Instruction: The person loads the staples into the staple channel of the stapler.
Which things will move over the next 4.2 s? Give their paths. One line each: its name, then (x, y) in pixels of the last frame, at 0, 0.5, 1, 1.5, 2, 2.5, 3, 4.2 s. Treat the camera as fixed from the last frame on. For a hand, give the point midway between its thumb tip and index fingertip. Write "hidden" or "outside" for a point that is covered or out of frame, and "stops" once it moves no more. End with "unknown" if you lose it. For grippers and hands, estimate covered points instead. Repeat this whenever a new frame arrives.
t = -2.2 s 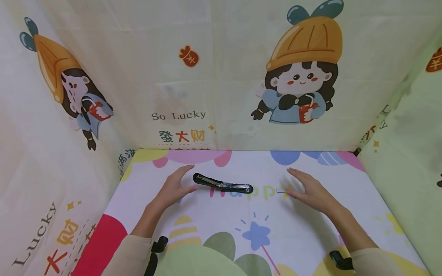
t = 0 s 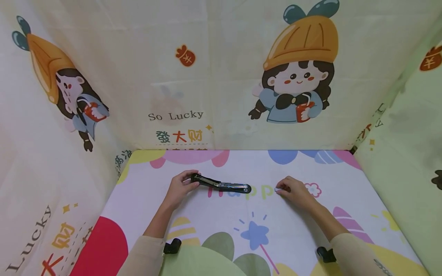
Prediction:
silver strip of staples: (278, 189) (270, 186) (254, 182) (239, 182) (230, 184) stops
right hand: (278, 192) (270, 188) (253, 185) (238, 185) (230, 186) (229, 187) stops

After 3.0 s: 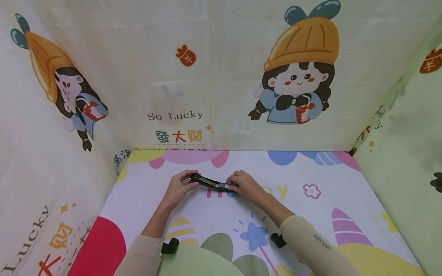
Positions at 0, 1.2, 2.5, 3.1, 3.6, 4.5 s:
right hand: (227, 188) (227, 189) (238, 190) (241, 190) (247, 190) (247, 191)

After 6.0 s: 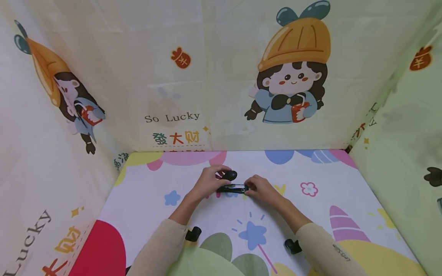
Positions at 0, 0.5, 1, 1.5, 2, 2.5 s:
left hand: (231, 178) (239, 182) (240, 185) stops

